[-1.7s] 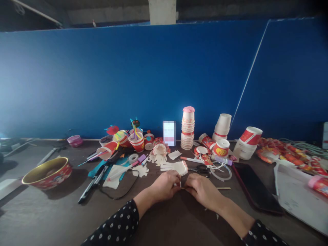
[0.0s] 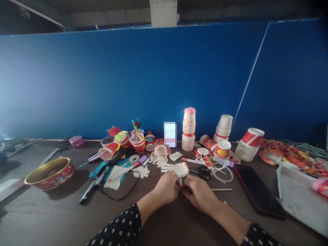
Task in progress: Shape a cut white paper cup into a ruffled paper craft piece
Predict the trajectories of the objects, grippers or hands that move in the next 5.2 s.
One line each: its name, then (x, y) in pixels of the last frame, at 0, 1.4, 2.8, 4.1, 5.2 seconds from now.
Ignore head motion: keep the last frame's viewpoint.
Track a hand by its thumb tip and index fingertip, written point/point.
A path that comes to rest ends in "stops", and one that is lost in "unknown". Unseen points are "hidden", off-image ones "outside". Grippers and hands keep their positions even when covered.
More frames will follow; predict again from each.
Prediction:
thin wooden stick: (216, 190) (216, 189) (215, 187) (213, 187) (211, 184)

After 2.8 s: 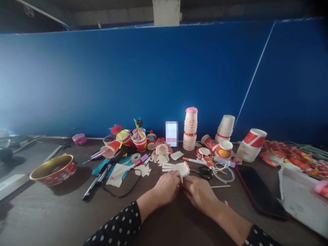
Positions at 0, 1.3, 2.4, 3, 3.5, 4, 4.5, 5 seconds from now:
right hand: (183, 187)/(182, 190) (187, 187)/(184, 192) (185, 187)/(182, 187) (187, 188)/(184, 189) (190, 190)/(182, 189) (188, 189)/(184, 189) (186, 187)/(182, 188) (185, 186)/(183, 186)

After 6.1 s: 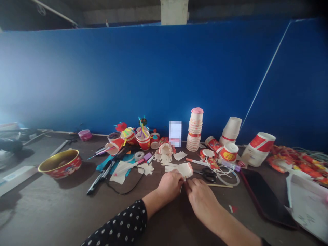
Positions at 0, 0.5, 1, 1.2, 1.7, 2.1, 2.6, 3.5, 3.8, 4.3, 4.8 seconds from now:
thin wooden stick: (215, 185) (215, 187) (215, 185) (214, 185) (215, 184) (215, 184) (215, 184) (215, 184) (216, 184) (225, 186) (226, 187)
right hand: (190, 190)/(185, 187) (190, 188)/(185, 188) (189, 186)/(185, 187) (189, 186)/(185, 185) (191, 187)/(185, 187) (190, 187)/(185, 186) (192, 187)/(184, 183) (191, 185)/(184, 181) (192, 185)/(185, 181) (196, 177)/(193, 181) (196, 176)/(194, 182)

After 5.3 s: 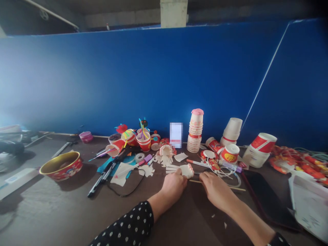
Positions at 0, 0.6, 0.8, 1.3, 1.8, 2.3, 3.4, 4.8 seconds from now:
thin wooden stick: (232, 188) (222, 187) (222, 187) (221, 187) (227, 189) (225, 189) (224, 190) (221, 192)
left hand: (185, 178)/(183, 183) (184, 180)/(183, 183) (184, 180)/(183, 183) (182, 183)/(183, 184) (180, 189)/(184, 185) (184, 190)/(182, 190) (184, 190)/(184, 190) (182, 190)/(184, 193)
right hand: (208, 182)/(202, 184) (190, 178)/(186, 182) (189, 178)/(187, 184) (190, 179)/(184, 179) (191, 180)/(192, 174) (193, 185)/(192, 188) (192, 188)/(189, 191) (191, 191)/(188, 193)

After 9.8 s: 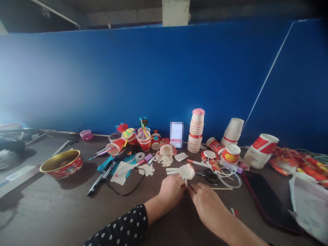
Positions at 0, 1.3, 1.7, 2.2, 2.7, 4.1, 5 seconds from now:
thin wooden stick: (216, 189) (216, 188) (216, 187) (217, 187) (217, 187) (216, 185) (225, 191)
right hand: (196, 193)/(187, 191) (191, 191)/(187, 192) (190, 191)/(186, 189) (192, 190)/(187, 187) (195, 190)/(188, 190) (194, 189)/(186, 184) (198, 185)/(190, 183)

